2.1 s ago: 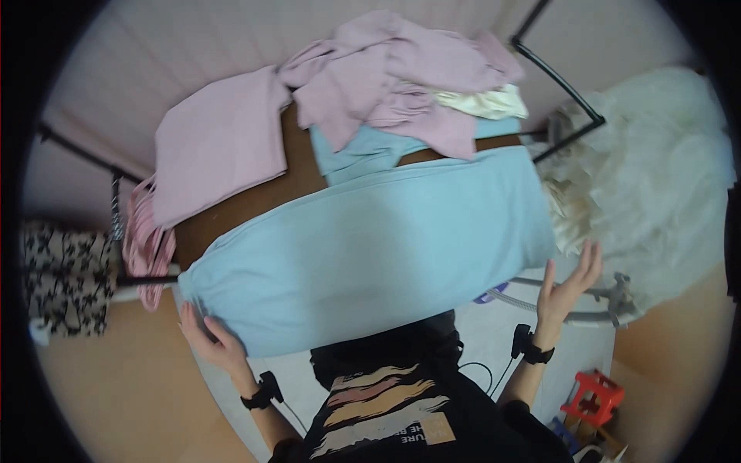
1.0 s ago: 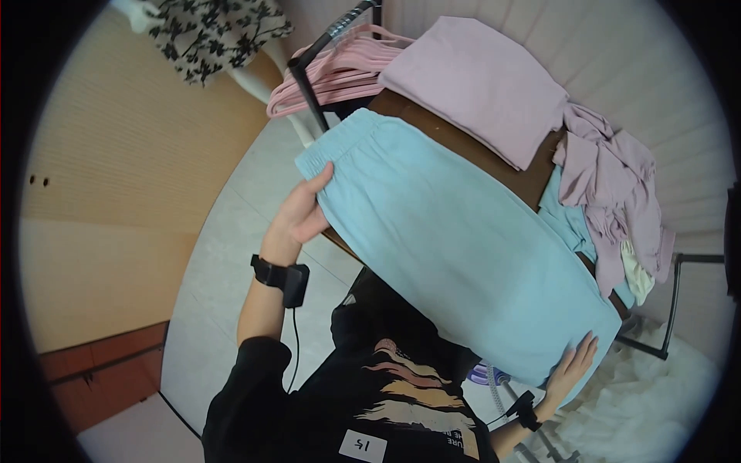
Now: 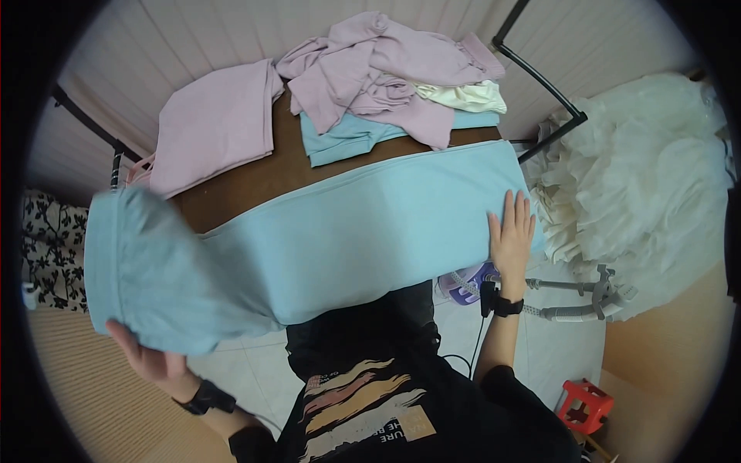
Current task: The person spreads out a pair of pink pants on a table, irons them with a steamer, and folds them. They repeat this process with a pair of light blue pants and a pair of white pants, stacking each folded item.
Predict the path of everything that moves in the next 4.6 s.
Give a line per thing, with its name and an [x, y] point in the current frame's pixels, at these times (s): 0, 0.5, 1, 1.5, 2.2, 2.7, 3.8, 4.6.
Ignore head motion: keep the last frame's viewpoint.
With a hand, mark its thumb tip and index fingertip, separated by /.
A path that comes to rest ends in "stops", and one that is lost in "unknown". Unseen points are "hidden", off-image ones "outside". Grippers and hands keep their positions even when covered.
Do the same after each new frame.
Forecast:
light blue pants: [324, 249] [426, 220] [425, 219] [421, 225] [405, 243] [359, 215] [363, 231] [364, 235]
left hand: [109, 331]/[128, 277] [420, 271]/[438, 231] [338, 211]/[337, 177] [329, 215]/[318, 194] [293, 352]/[285, 336] [306, 332]/[306, 310] [286, 316]/[286, 296] [288, 326]/[284, 316]
right hand: [491, 216]/[513, 193] [545, 206]/[541, 200] [536, 211]/[544, 211] [541, 205]/[543, 198] [529, 161]/[539, 118] [439, 165]/[438, 147] [436, 334]/[422, 303] [443, 332]/[452, 305]

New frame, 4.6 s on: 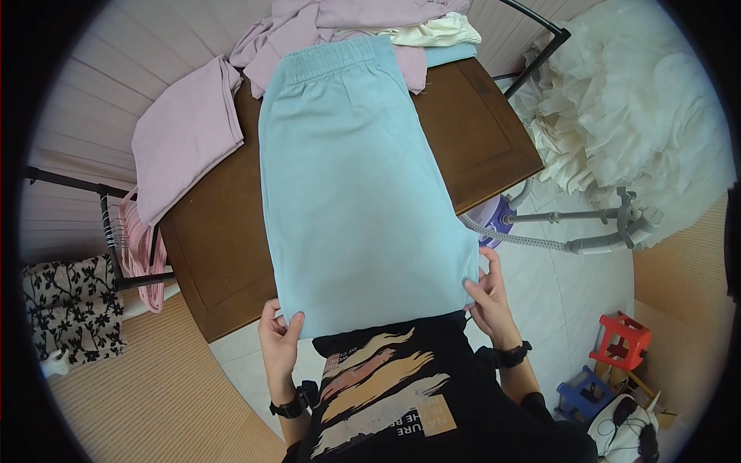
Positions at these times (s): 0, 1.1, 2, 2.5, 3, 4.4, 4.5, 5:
light blue pants: [359, 199] [359, 191] [358, 205] [364, 276] [339, 209] [357, 224] [360, 225] [284, 246]
left hand: [299, 313]/[293, 303] [305, 312]/[297, 292] [299, 343]/[296, 336] [283, 410]/[279, 405] [236, 284]/[232, 279] [298, 321]/[295, 329] [306, 322]/[307, 323] [175, 309]/[179, 283]
right hand: [463, 286]/[468, 255] [450, 303]/[448, 289] [466, 313]/[467, 305] [521, 353]/[521, 353] [493, 212]/[489, 202] [446, 259]/[444, 269] [445, 261]/[441, 267] [397, 180]/[379, 139]

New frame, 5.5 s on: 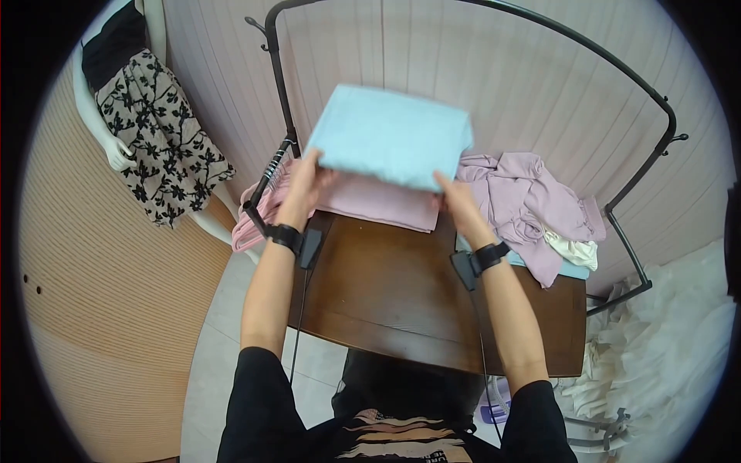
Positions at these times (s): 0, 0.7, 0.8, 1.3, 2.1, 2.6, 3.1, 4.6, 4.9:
light blue pants: [391, 137] [385, 172] stops
pink pants: [527, 199] [527, 199] [527, 199] [527, 199] [523, 203] [529, 207] [447, 278] [390, 310] [388, 311]
left hand: [319, 148]/[327, 148] [392, 171]/[386, 147] [391, 173]/[386, 147] [391, 171]/[386, 146] [393, 317]/[396, 300] [426, 317]/[431, 299] [406, 338]/[409, 315] [284, 362]/[281, 343] [281, 360]/[278, 342]
right hand: [433, 177]/[428, 190] [392, 174]/[404, 148] [390, 180]/[402, 154] [401, 221]/[407, 190] [596, 229]/[602, 232] [541, 255]/[543, 246] [426, 347]/[426, 328] [438, 262]/[431, 244] [456, 266]/[460, 252]

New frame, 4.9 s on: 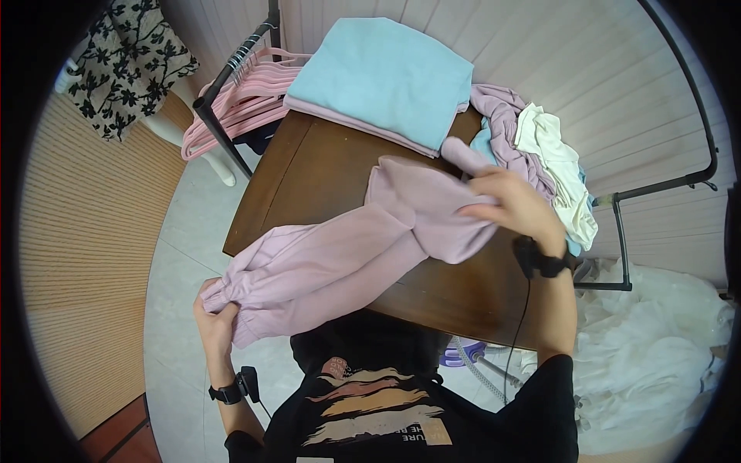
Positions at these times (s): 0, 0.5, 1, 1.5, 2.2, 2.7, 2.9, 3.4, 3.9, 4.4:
pink pants: [365, 245] [413, 368] [424, 241] [414, 265] [400, 305] [413, 253] [405, 242] [414, 255] [404, 253] [404, 253]
white handheld steamer head with hose: [572, 426] [572, 426] [572, 426] [572, 426] hidden hidden hidden hidden [563, 427] [592, 279]
left hand: [235, 307]/[231, 284] [199, 300]/[185, 265] [313, 224]/[315, 186] [264, 193]/[266, 175] [269, 236]/[265, 217] [289, 173]/[302, 135] [314, 225]/[317, 187] [302, 231]/[303, 200] [304, 221]/[306, 191] [280, 231]/[267, 200]
right hand: [471, 218]/[478, 200] [650, 334]/[653, 332] [555, 303]/[571, 281] [569, 313]/[574, 299] [573, 361]/[583, 361] [602, 292]/[613, 264] [553, 299]/[571, 275] [541, 364]/[570, 366] [536, 417]/[538, 426] [558, 364]/[585, 354]

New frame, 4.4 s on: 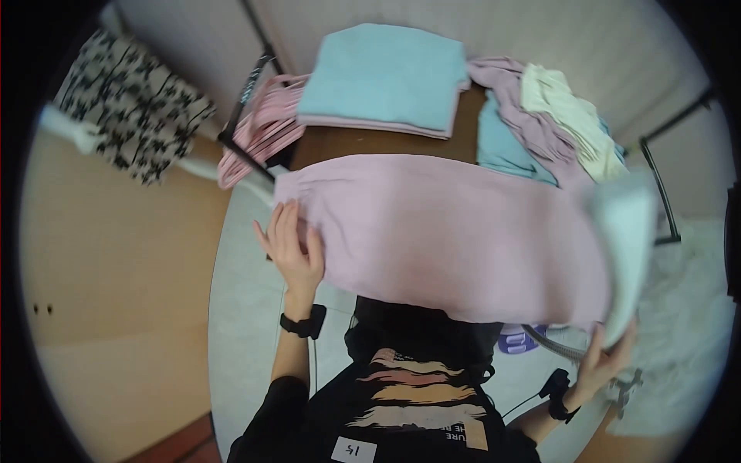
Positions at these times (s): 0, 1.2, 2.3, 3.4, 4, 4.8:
white handheld steamer head with hose: [625, 226] [626, 244] [630, 275] [618, 289] [331, 255] [627, 438]
left hand: [313, 230]/[296, 203] [318, 233]/[289, 209] [326, 253]/[283, 211] [334, 273]/[294, 217] [318, 275]/[280, 217] [332, 202]/[317, 163]
right hand: [603, 321]/[629, 306] [639, 299]/[648, 287] [633, 322]/[645, 312] [622, 350]/[634, 334] [417, 295]/[405, 251] [591, 440]/[602, 429]

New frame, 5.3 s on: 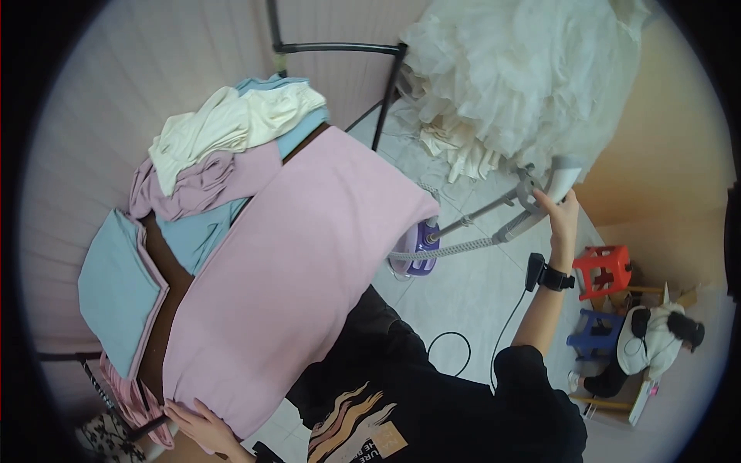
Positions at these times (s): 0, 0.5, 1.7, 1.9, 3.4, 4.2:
pink pants: [289, 266] [289, 266] [269, 324] [265, 328] [309, 269] [284, 264]
white handheld steamer head with hose: [562, 179] [534, 202] stops
left hand: [191, 401]/[165, 400] [200, 443]/[187, 450] outside/[185, 455] outside [199, 328]/[178, 303] [271, 392]/[262, 397]
right hand: [538, 189]/[548, 187] [448, 205]/[475, 174] [310, 241]/[289, 210] [270, 291]/[245, 256] [354, 202]/[367, 164] [223, 226]/[201, 196]

